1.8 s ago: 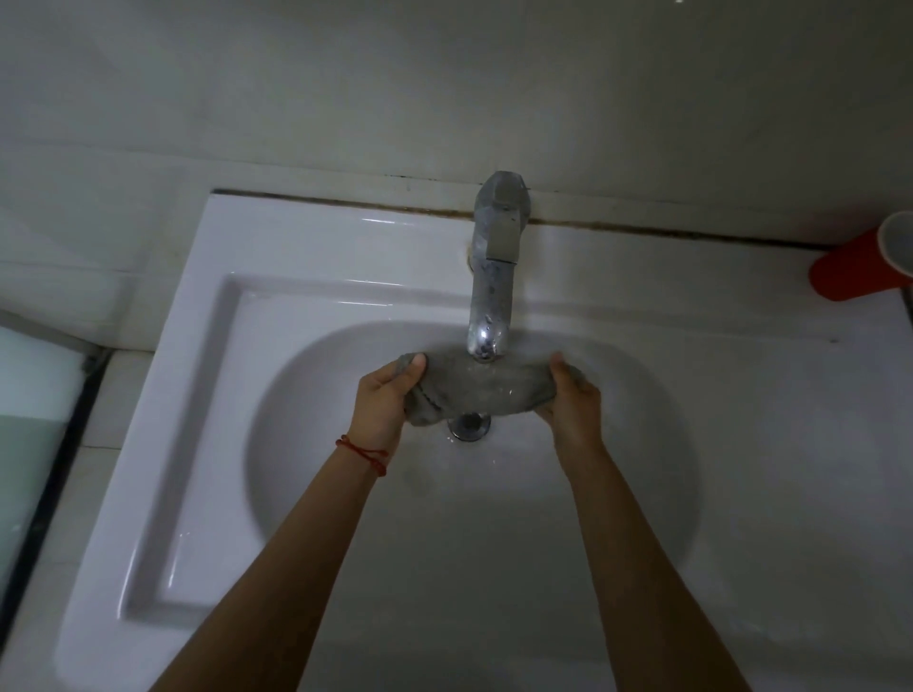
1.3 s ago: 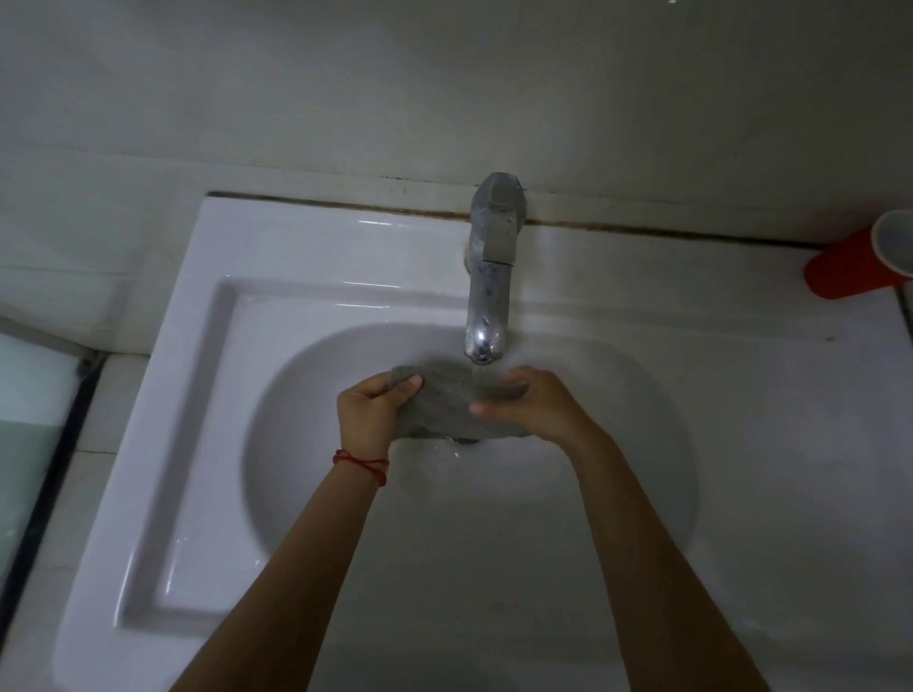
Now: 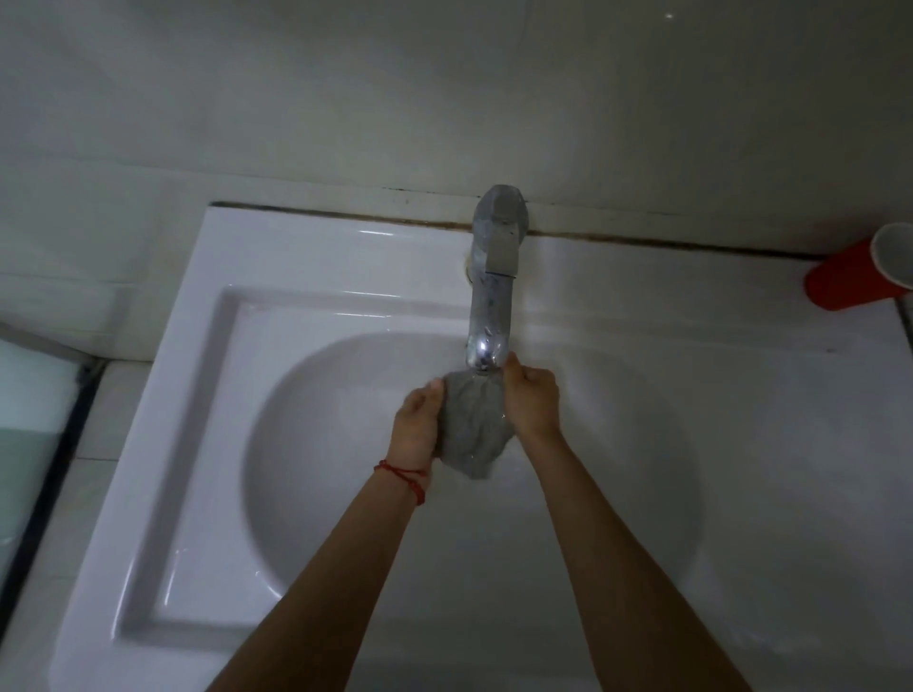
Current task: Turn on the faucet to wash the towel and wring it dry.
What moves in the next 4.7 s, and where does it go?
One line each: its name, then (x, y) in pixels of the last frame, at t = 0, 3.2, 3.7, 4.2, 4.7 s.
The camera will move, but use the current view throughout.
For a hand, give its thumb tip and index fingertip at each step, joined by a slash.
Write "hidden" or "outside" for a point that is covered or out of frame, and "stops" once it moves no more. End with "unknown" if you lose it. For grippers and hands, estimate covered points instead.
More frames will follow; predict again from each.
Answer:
gray towel: (474, 421) (489, 430) (464, 424) (453, 479) (459, 437)
left hand: (437, 374)/(458, 384) (458, 393)/(485, 399) (443, 376)/(469, 382) (457, 434)/(481, 437) (438, 423)/(417, 414)
right hand: (508, 352)/(498, 390) (536, 352)/(537, 379) (479, 274)/(470, 317) (483, 458)/(478, 400) (486, 420)/(525, 455)

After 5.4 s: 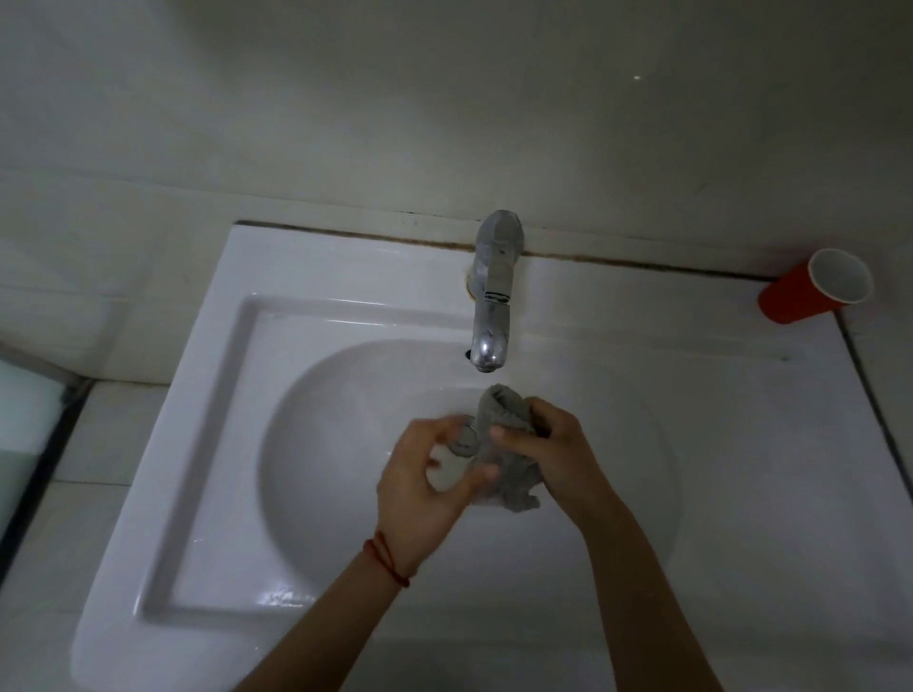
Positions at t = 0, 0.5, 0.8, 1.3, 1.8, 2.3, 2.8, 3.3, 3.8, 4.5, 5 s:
gray towel: (499, 451) (506, 462) (510, 480) (505, 472) (495, 467) (484, 509) (478, 479) (483, 460) (486, 518) (476, 484) (474, 473)
left hand: (495, 466)/(478, 417) (526, 497)/(522, 486) (551, 476)/(544, 462) (507, 506)/(504, 521) (513, 480)/(499, 487) (512, 505)/(516, 536) (460, 470)/(454, 462) (493, 475)/(480, 479) (510, 497)/(523, 543) (468, 490)/(456, 496) (460, 467)/(452, 458)
right hand: (486, 429)/(498, 427) (529, 383)/(531, 405) unknown

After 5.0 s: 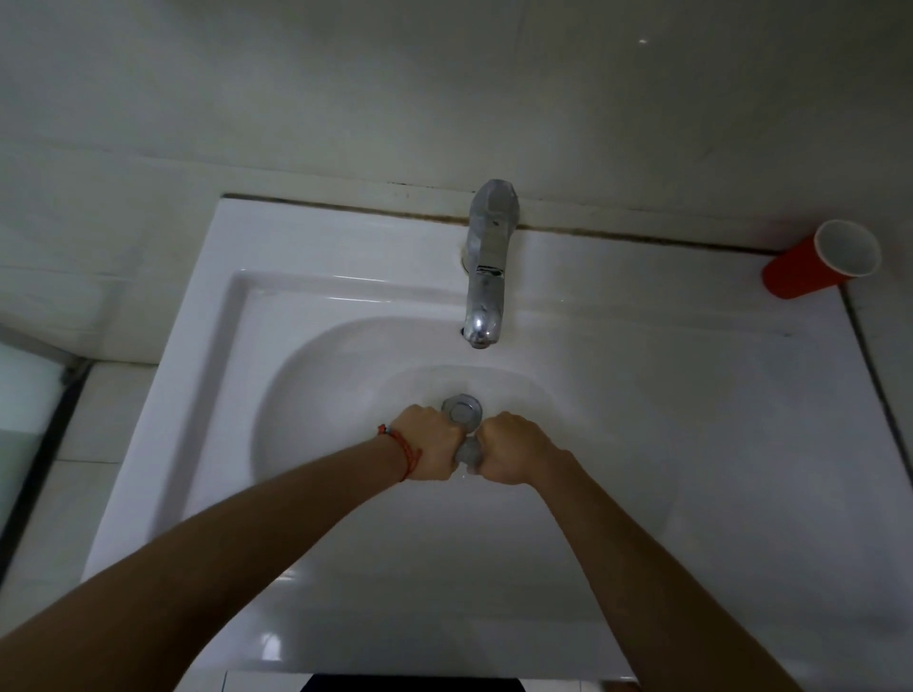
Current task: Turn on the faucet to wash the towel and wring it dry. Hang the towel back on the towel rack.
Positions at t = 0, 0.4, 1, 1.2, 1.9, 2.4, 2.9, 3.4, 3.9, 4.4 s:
gray towel: (469, 451) (474, 444) (490, 412) (484, 413) (484, 434) (463, 428) (453, 474) (363, 520) (237, 606) outside
left hand: (456, 445)/(448, 436) (459, 432)/(456, 417) (482, 434)/(463, 402) (488, 435)/(461, 404) (460, 418)/(481, 455) (416, 408)/(439, 433) (448, 400)/(463, 401) (321, 444)/(351, 449) (15, 684)/(44, 661) outside
right hand: (472, 460)/(485, 451) (463, 468)/(472, 451) (488, 425)/(508, 374) (506, 384)/(507, 411) (523, 365)/(487, 370) (497, 390)/(489, 371) (459, 397)/(451, 397) (365, 423)/(352, 442) (211, 551)/(215, 574) outside

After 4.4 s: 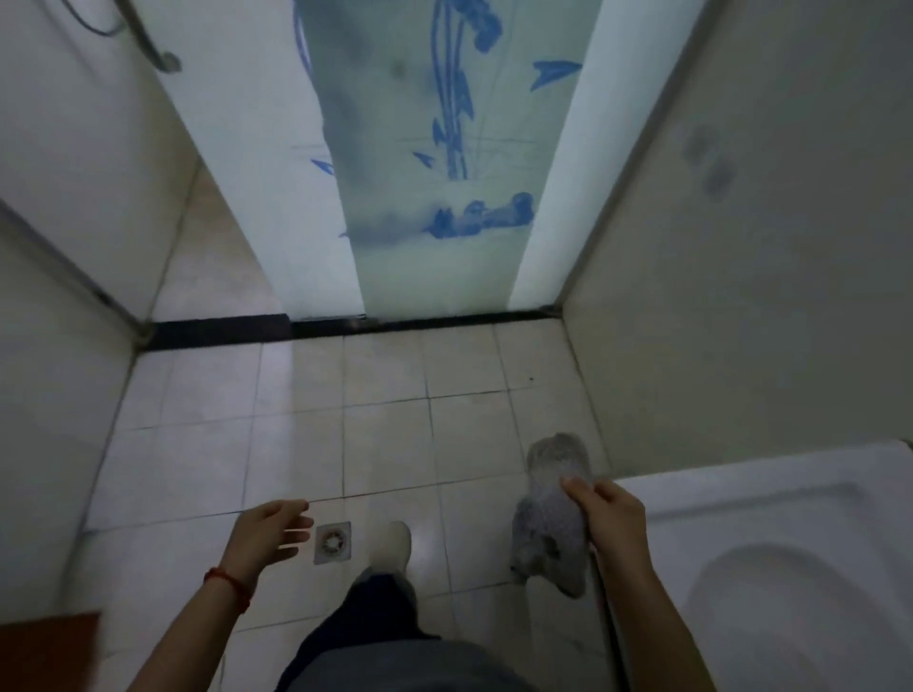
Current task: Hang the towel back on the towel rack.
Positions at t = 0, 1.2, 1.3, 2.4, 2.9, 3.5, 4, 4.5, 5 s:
gray towel: (552, 515) (575, 245) (588, 245) (639, 135) (656, 132) (684, 133) (696, 124) (710, 97) (708, 102)
left hand: (306, 504)/(312, 510) (463, 202)/(464, 208) (496, 190)/(497, 194) (662, 141)/(673, 129) (680, 122)/(690, 114) (698, 92)/(692, 101) (710, 107)/(716, 107) (727, 96)/(735, 95) (713, 88)/(710, 82)
right hand: (562, 479)/(564, 495) (594, 229)/(589, 240) (608, 231)/(603, 241) (669, 114)/(666, 133) (680, 134)/(677, 126) (743, 166)/(725, 146) (756, 112)/(742, 100) (696, 87)/(702, 101) (791, 95)/(785, 91)

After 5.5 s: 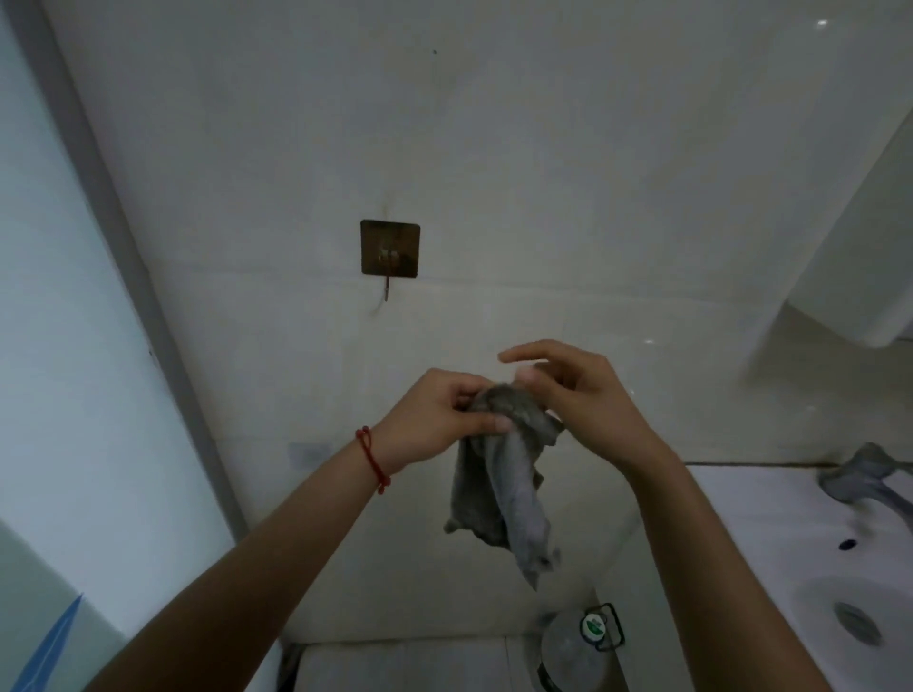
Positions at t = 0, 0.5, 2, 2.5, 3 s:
gray towel: (502, 471) (477, 311) outside outside outside
left hand: (508, 422)/(517, 402) (485, 182)/(489, 193) outside outside outside
right hand: (505, 363)/(497, 361) (552, 280)/(559, 277) outside outside outside

